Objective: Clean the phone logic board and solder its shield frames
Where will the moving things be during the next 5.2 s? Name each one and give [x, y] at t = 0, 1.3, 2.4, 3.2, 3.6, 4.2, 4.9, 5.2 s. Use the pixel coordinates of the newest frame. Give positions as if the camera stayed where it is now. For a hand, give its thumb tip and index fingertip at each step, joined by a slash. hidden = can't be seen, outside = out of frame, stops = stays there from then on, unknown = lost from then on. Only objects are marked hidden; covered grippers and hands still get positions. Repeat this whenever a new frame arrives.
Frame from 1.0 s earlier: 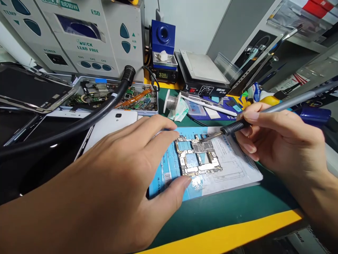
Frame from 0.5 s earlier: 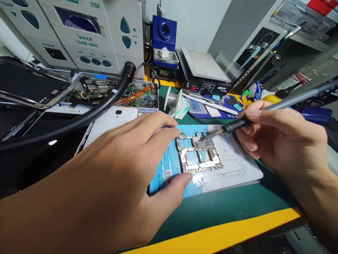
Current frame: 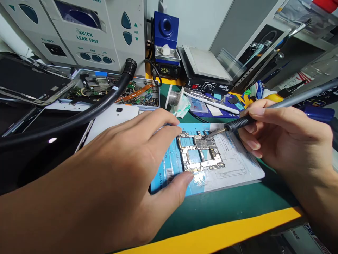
grey soldering iron with black grip: [268, 110] [269, 109] [268, 109] [267, 109] [267, 109] [273, 106] [278, 105] [277, 107]
right hand: [250, 113]/[254, 118] [251, 114]/[255, 119] [250, 113]/[254, 119] [250, 114]/[254, 119] [249, 113]/[256, 119] [251, 107]/[252, 117] [254, 108]/[255, 118] [254, 107]/[256, 118]

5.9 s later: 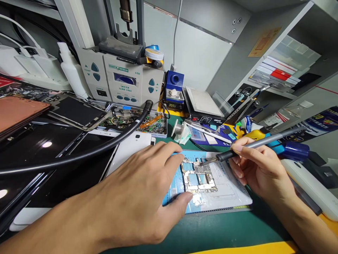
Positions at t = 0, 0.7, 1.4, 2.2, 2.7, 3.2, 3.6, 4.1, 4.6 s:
grey soldering iron with black grip: [250, 146] [252, 147] [257, 145] [255, 147] [254, 147] [254, 147] [255, 142] stops
left hand: [186, 189]/[188, 159] [186, 187]/[189, 159] [182, 188]/[189, 159] [181, 188]/[187, 158] [181, 187]/[189, 160] [192, 192]/[194, 159] [181, 188]/[189, 160] stops
right hand: [234, 146]/[238, 153] [235, 147]/[238, 153] [238, 145]/[240, 153] [236, 147]/[239, 155] [235, 148]/[240, 158] [236, 147]/[240, 157] [238, 132]/[239, 161] [239, 131]/[242, 160] [240, 131]/[242, 159]

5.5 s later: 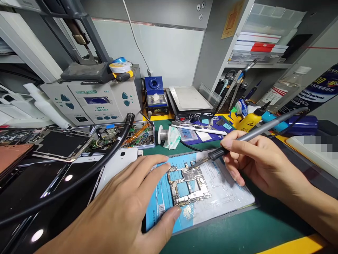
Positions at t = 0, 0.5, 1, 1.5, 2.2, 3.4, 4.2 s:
grey soldering iron with black grip: [243, 139] [244, 139] [247, 138] [248, 137] [245, 142] [238, 144] [237, 143]
right hand: [221, 141]/[230, 151] [224, 143]/[232, 153] [227, 142]/[232, 148] [230, 142]/[240, 150] [229, 147]/[233, 153] [220, 145]/[227, 154] [220, 145]/[227, 155]

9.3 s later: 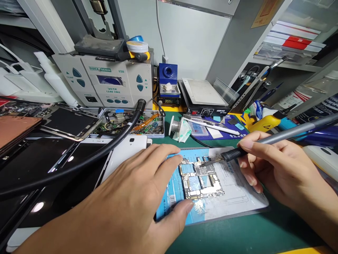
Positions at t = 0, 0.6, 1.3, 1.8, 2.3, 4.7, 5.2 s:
right hand: [240, 142]/[246, 153] [239, 143]/[245, 153] [239, 142]/[245, 152] [239, 142]/[245, 152] [238, 142]/[245, 153] [253, 148]/[247, 148] [254, 149]/[248, 149]

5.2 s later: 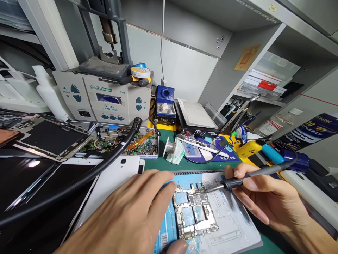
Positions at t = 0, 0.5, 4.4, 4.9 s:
grey soldering iron with black grip: [252, 175] [256, 184] stops
right hand: [244, 179]/[239, 178] [241, 186]/[238, 184] [239, 183]/[234, 183] [241, 187]/[234, 183]

